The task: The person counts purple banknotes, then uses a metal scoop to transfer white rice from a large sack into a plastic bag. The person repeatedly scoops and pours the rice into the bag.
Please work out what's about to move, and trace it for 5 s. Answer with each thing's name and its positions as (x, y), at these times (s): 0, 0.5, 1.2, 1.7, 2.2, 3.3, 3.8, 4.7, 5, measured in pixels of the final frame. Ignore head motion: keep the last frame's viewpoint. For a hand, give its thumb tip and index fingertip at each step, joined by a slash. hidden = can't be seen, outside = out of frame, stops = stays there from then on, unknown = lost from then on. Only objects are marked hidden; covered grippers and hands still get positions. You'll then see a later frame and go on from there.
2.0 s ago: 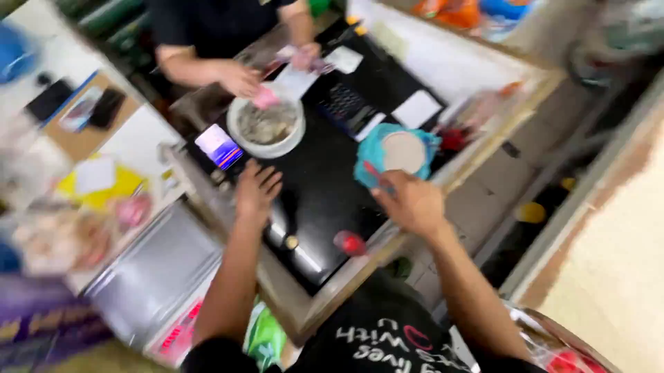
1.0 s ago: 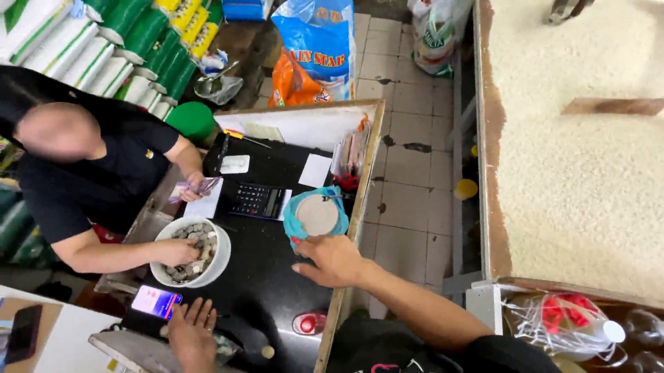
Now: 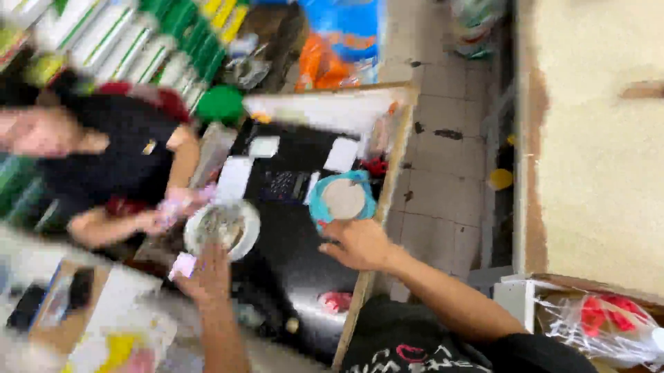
bunch of purple banknotes: (183, 205) (208, 245) (384, 181) (530, 171) (644, 158) outside outside outside outside
left hand: (173, 270)/(205, 245) (188, 244)/(200, 235) (390, 166)/(392, 167) (546, 164)/(531, 175) outside outside outside outside outside
right hand: (324, 248)/(329, 234) (326, 249)/(327, 237) (409, 155)/(394, 149) (560, 186)/(546, 184) (622, 188)/(607, 197) outside outside outside outside

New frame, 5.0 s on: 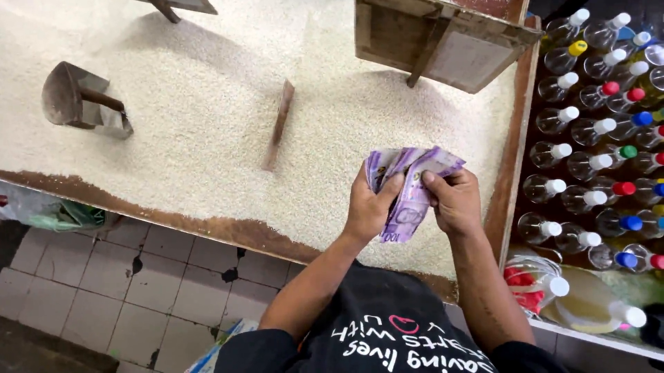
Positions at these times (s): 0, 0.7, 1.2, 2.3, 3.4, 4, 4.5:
bunch of purple banknotes: (410, 189) (388, 175) (418, 198) (471, 195) (273, 166) (240, 102) outside
left hand: (407, 179)/(401, 163) (376, 167)/(385, 154) (409, 172)/(404, 165) (387, 164)/(398, 165) (275, 158)/(287, 150) (249, 100)/(252, 93) outside
right hand: (422, 172)/(426, 171) (499, 181)/(485, 177) (422, 185)/(423, 172) (478, 178)/(472, 176) (314, 187)/(326, 170) (263, 104)/(256, 88) (343, 159)/(346, 155)

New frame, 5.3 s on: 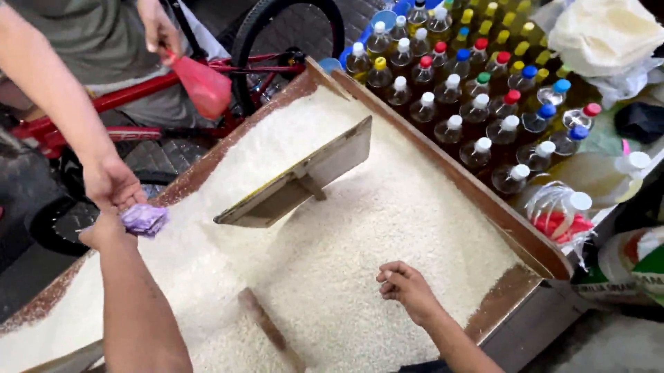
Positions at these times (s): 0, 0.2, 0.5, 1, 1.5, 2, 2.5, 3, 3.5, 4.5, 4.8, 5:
bunch of purple banknotes: (143, 219) (132, 204) hidden hidden hidden hidden hidden hidden hidden hidden hidden hidden
left hand: (112, 201)/(92, 228) (106, 209)/(112, 215) (185, 287)/(193, 287) outside outside outside outside outside outside unknown
right hand: (385, 274)/(382, 272) (392, 274)/(388, 272) (378, 295)/(373, 292) outside outside outside outside outside outside outside outside outside

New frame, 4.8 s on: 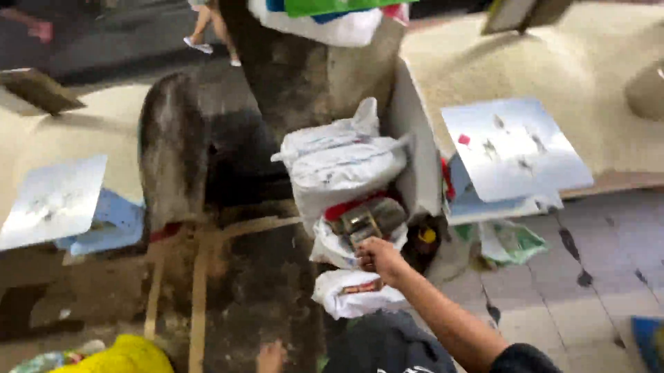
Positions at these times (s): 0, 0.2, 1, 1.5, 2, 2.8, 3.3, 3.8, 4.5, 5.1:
right hand: (361, 243)/(359, 247) (372, 253)/(367, 258) (232, 262)/(230, 266) outside outside outside outside outside outside outside

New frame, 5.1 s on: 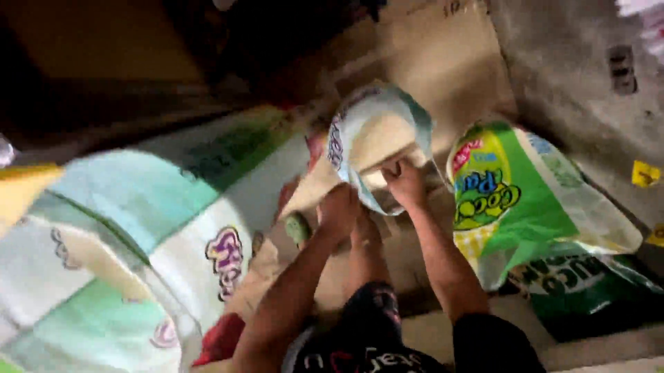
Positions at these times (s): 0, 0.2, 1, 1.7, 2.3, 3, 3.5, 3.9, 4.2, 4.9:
large metal scoop: (390, 157) (398, 165) (393, 156) (385, 287) outside (399, 360) (419, 179) (395, 158) (395, 159) (399, 156)
left hand: (356, 192)/(350, 204) (361, 194)/(354, 200) (338, 234)/(337, 233) (314, 239)/(311, 239) (292, 240)/(296, 232) (313, 237)/(306, 220) (295, 273)/(298, 275) (287, 292)/(289, 290) (286, 271)/(287, 279) (299, 272)/(299, 278)
right hand: (382, 174)/(392, 171) (390, 180)/(401, 182) (397, 185)/(409, 186) (431, 264)/(452, 261) (95, 354)/(111, 354) (434, 308)/(440, 313) (394, 182)/(404, 183) (377, 162)/(384, 171) (391, 183)/(404, 187) (399, 194)/(410, 195)

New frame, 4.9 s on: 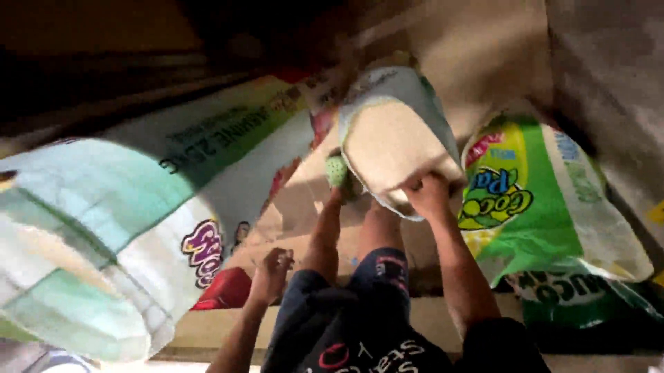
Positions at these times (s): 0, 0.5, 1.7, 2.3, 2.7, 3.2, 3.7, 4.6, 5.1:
large metal scoop: (402, 153) (401, 152) (449, 175) (169, 263) outside outside (428, 339) (401, 147) (390, 151)
left hand: (289, 251)/(289, 255) (292, 255)/(291, 258) (284, 257)/(288, 253) (233, 263)/(248, 266) (263, 308)/(286, 310) (234, 299)/(245, 307) (230, 265)/(234, 259) unknown
right hand: (402, 185)/(413, 187) (409, 185)/(418, 188) (450, 236)/(471, 234) (224, 327)/(262, 289) outside outside (416, 362)/(426, 361) (392, 129)/(395, 141) (392, 160)/(405, 170)

